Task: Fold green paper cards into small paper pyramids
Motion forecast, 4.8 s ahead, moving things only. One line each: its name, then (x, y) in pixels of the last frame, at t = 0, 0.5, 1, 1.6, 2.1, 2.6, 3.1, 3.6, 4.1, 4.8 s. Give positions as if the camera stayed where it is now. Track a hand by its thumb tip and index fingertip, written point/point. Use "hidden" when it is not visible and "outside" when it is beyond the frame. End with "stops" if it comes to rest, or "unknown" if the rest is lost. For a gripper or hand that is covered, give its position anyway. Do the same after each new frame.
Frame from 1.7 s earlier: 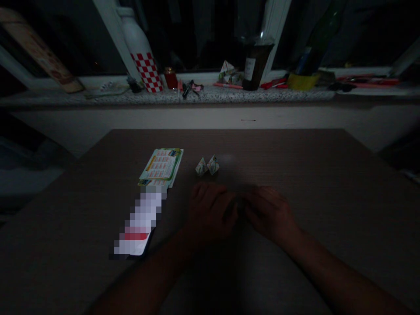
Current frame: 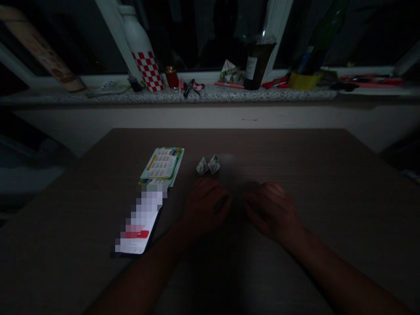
green and white printed paper card: hidden (241, 189) (242, 190) (244, 195) (244, 206) (241, 211) (240, 210) (238, 212) (238, 211) (236, 209)
left hand: (229, 199)/(229, 198) (227, 202)/(226, 205) (226, 193)/(223, 196) (237, 213)/(239, 213) (237, 210)/(234, 199) (237, 205)/(237, 206) (235, 205)/(235, 205) stops
right hand: (248, 206)/(243, 199) (263, 189)/(265, 192) (255, 188)/(258, 177) (241, 210)/(242, 182) (246, 207)/(244, 195) (245, 209)/(243, 201) stops

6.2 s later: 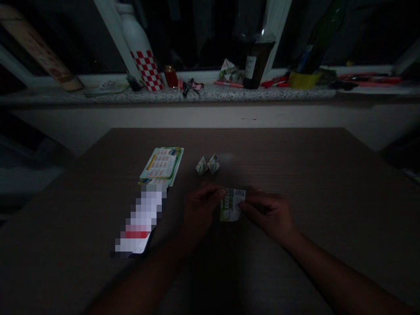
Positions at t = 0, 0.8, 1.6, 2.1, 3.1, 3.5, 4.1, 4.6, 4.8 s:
green and white printed paper card: (232, 205) (231, 202) (223, 194) (225, 195) (241, 197) (241, 202) (239, 198) (239, 207) (238, 207)
left hand: (224, 192)/(225, 193) (223, 189)/(221, 189) (213, 183)/(213, 183) (215, 185)/(214, 185) (225, 193)/(224, 184) (230, 205)/(232, 199) (229, 202)/(227, 182) (223, 218)/(241, 214) (224, 219)/(238, 215)
right hand: (241, 206)/(239, 207) (239, 205)/(237, 211) (238, 205)/(238, 208) (237, 206)/(236, 211) (255, 192)/(256, 198) (254, 189)/(249, 194) (247, 201)/(244, 181) (248, 205)/(238, 195) (249, 205)/(240, 194)

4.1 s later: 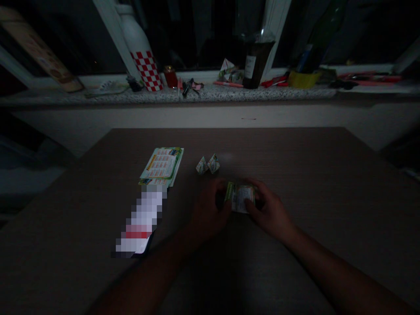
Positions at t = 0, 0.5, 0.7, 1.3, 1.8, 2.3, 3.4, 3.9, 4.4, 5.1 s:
green and white printed paper card: (240, 198) (239, 207) stops
left hand: (229, 201)/(227, 181) (223, 218)/(241, 214) (224, 219)/(238, 215) (228, 220)/(236, 216) (230, 203)/(230, 206) (232, 201)/(230, 202) (233, 200)/(230, 201) (232, 200)/(231, 200) (234, 204)/(231, 200) (232, 209)/(230, 202)
right hand: (247, 200)/(244, 181) (248, 205)/(238, 195) (249, 204)/(241, 194) (244, 215)/(234, 204) (245, 215)/(234, 201) (241, 210)/(236, 200) (243, 215)/(234, 202) (239, 209)/(234, 203) (243, 214)/(234, 203) (244, 214)/(233, 202)

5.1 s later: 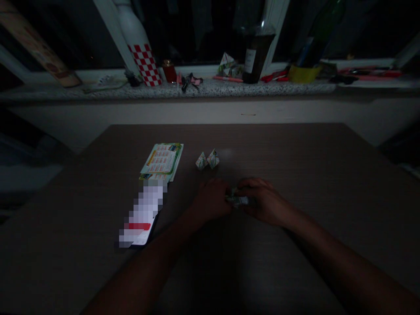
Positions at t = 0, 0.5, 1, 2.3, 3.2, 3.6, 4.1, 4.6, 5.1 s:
left hand: (231, 202)/(229, 196) (216, 197)/(226, 196) (231, 207)/(232, 198) (236, 199)/(232, 202) (237, 201)/(240, 197) (235, 196)/(237, 193) (234, 201)/(233, 188) (230, 196)/(228, 191) (238, 205)/(240, 204)
right hand: (243, 208)/(232, 196) (243, 208)/(234, 197) (242, 208)/(236, 202) (242, 206)/(241, 208) (248, 205)/(246, 203) (244, 197)/(245, 189) (244, 195)/(245, 197) (246, 195)/(247, 197) (247, 204)/(245, 204)

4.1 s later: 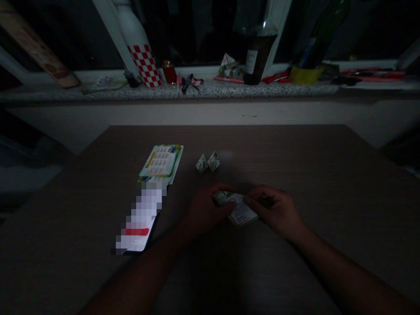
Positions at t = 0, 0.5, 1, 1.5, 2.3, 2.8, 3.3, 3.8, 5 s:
green and white printed paper card: (238, 208) (235, 200) (243, 202) (245, 198) (249, 198) (249, 195) (238, 205) (236, 213) (244, 205)
left hand: (236, 205)/(234, 192) (232, 201)/(229, 195) (239, 211)/(242, 209) (236, 212)/(246, 207) (236, 210)/(244, 206) (233, 200)/(236, 198) (230, 197)/(229, 200) (231, 193)/(227, 193) (239, 199)/(243, 204)
right hand: (246, 199)/(247, 202) (248, 200)/(249, 202) (249, 210)/(247, 209) (252, 197)/(253, 198) (252, 197)/(252, 197) (239, 199)/(248, 180) (246, 199)/(246, 190) (247, 217)/(240, 200) (244, 200)/(248, 209)

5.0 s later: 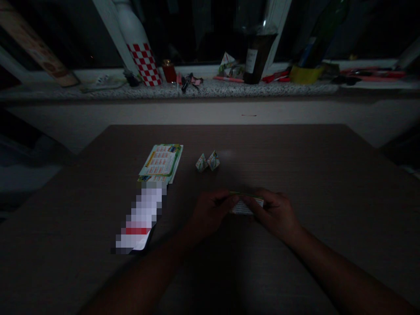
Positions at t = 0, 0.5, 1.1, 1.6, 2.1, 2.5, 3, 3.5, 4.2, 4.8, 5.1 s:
green and white printed paper card: (244, 204) (244, 205) (244, 205) (244, 206) (246, 202) (244, 202) (239, 196) (230, 190) (232, 202) (230, 203) (229, 205)
left hand: (238, 198)/(243, 204) (238, 198)/(243, 205) (239, 198)/(243, 206) (239, 198)/(243, 205) (237, 197)/(242, 202) (235, 194)/(235, 206) (229, 188)/(234, 194) (222, 183)/(226, 186) (228, 194)/(229, 204) (229, 195)/(230, 203) (230, 197)/(232, 206)
right hand: (244, 200)/(248, 208) (245, 199)/(251, 209) (244, 199)/(250, 209) (244, 199)/(251, 209) (242, 203)/(241, 203) (242, 203)/(238, 202) (242, 200)/(239, 203) (248, 202)/(244, 189) (246, 208)/(239, 206) (241, 214)/(235, 211) (240, 215)/(233, 214)

